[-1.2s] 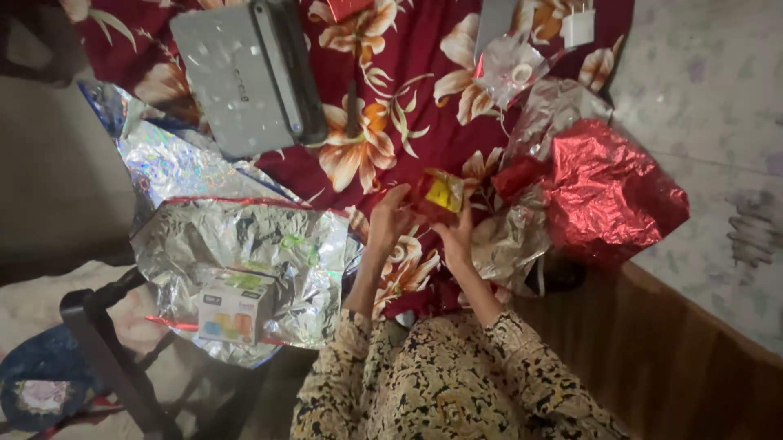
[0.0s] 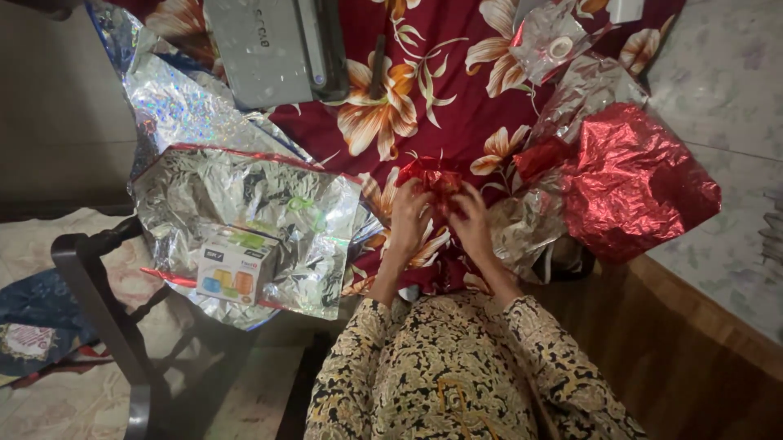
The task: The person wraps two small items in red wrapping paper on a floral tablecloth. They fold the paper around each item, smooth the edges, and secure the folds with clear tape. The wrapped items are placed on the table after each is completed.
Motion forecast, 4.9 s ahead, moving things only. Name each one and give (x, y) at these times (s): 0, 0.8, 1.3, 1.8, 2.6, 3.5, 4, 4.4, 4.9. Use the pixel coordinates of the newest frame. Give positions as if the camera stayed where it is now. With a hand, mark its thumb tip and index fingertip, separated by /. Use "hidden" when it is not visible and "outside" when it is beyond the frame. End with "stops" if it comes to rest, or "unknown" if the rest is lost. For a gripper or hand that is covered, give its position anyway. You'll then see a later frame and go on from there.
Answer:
left hand: (431, 208)/(431, 194) (436, 192)/(439, 173) (437, 197)/(443, 176) (432, 193)/(436, 175) (435, 199)/(441, 167) (430, 201)/(439, 185) (426, 209)/(432, 190) (417, 222)/(427, 196) (376, 216)/(376, 208)
right hand: (450, 213)/(451, 197) (454, 193)/(457, 158) (453, 188)/(450, 169) (455, 188)/(452, 174) (456, 192)/(454, 180) (463, 197)/(452, 177) (461, 203)/(447, 185) (455, 199)/(445, 185) (462, 213)/(445, 190)

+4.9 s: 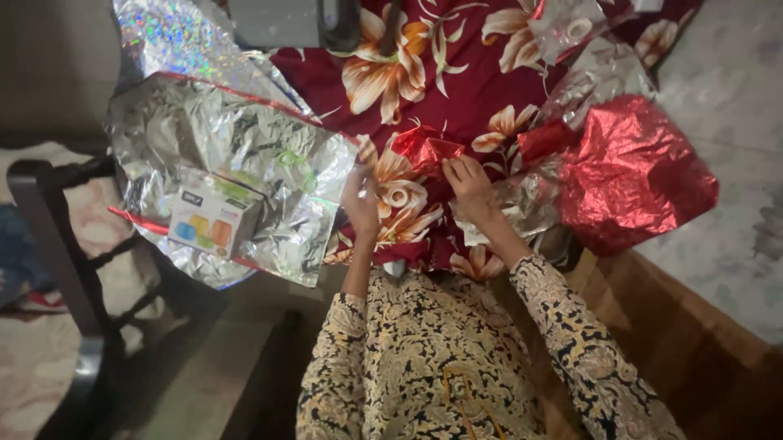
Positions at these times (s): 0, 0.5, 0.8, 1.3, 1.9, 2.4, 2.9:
small roll of clear tape: hidden (385, 207) (378, 240) (443, 267) (467, 246) (507, 175) (490, 133)
dark slim knife: (390, 28) (390, 28) (390, 28) (390, 28) (390, 28) (390, 28) outside
left hand: (371, 180)/(372, 171) (396, 200)/(388, 207) (390, 234)/(388, 234) (431, 281)/(420, 275) (458, 269)/(437, 236) (399, 68)/(394, 62) outside
right hand: (459, 189)/(445, 162) (463, 192)/(447, 165) (452, 194)/(449, 169) (467, 258)/(453, 252) (491, 242)/(481, 221) (516, 180)/(505, 163) (503, 127)/(492, 119)

